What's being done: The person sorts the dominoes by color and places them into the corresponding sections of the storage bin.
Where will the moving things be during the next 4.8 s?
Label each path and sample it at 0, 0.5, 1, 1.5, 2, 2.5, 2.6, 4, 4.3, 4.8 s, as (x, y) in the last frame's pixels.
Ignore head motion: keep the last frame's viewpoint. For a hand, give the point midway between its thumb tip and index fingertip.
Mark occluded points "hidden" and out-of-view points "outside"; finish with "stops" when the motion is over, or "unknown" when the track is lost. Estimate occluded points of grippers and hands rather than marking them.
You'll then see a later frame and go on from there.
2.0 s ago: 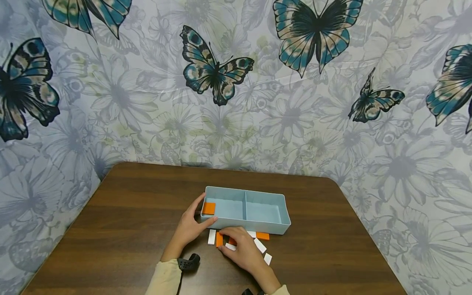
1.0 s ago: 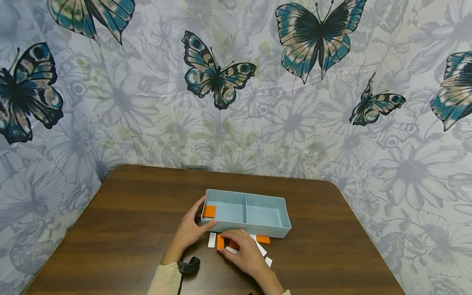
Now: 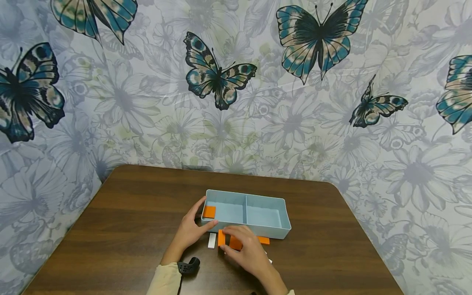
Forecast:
orange domino: (221, 238) (223, 230) (225, 224) (226, 219) (225, 214) (224, 209) (223, 208) (218, 207) (218, 208) (218, 212)
right hand: (220, 242) (222, 235) (224, 227) (225, 222) (224, 217) (223, 212) (222, 210) (216, 210) (216, 211) (216, 214)

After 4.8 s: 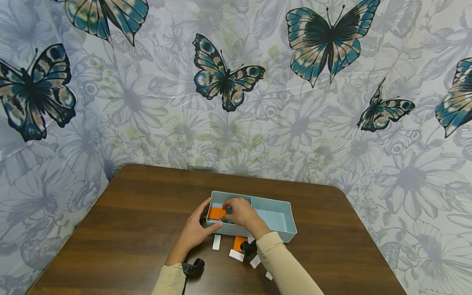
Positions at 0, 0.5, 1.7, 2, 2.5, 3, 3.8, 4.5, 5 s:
right hand: (221, 215) (221, 217) (220, 212) (221, 211) (227, 212) (233, 218) (246, 229) (257, 242) (263, 247)

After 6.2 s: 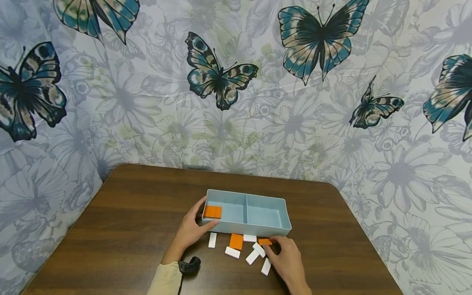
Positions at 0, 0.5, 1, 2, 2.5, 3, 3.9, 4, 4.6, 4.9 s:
orange domino: (265, 242) (259, 240) (258, 239) (261, 243) (260, 244) (264, 243) (266, 244) (265, 244) (263, 236) (260, 231)
right hand: (267, 246) (260, 245) (256, 244) (263, 244) (260, 247) (264, 246) (266, 247) (265, 246) (262, 239) (259, 234)

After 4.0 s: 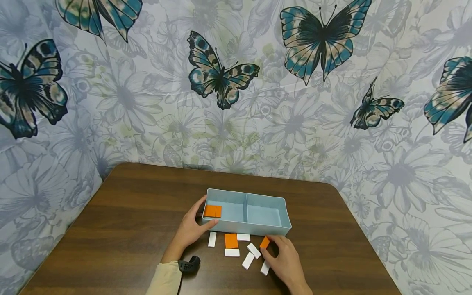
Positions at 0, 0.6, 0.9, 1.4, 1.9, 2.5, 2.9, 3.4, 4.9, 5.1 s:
orange domino: (265, 243) (263, 235) (260, 231) (254, 221) (246, 215) (238, 209) (235, 208) (228, 208) (225, 210) (225, 210)
right hand: (265, 246) (262, 239) (259, 233) (253, 224) (245, 217) (236, 211) (233, 210) (226, 210) (223, 214) (223, 214)

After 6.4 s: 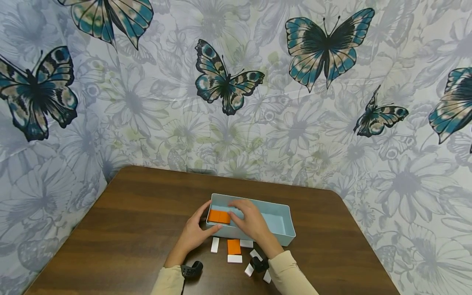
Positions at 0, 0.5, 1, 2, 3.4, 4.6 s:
pair of orange dominoes: (234, 247) (234, 247) (234, 247) (236, 248) (236, 243) (237, 225)
right hand: (227, 212) (235, 228) (235, 245) (237, 251) (237, 247) (238, 228)

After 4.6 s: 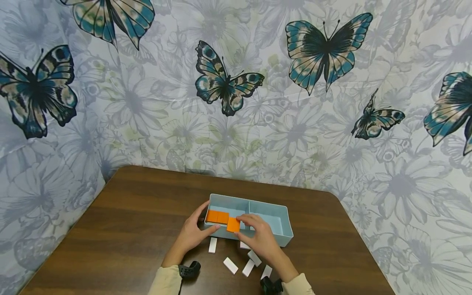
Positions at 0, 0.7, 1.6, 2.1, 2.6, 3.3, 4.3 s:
pair of orange dominoes: (234, 225) (232, 215) (230, 216) (233, 217) stops
right hand: (234, 229) (232, 218) (230, 218) (234, 220) (235, 221) (235, 225) (232, 221)

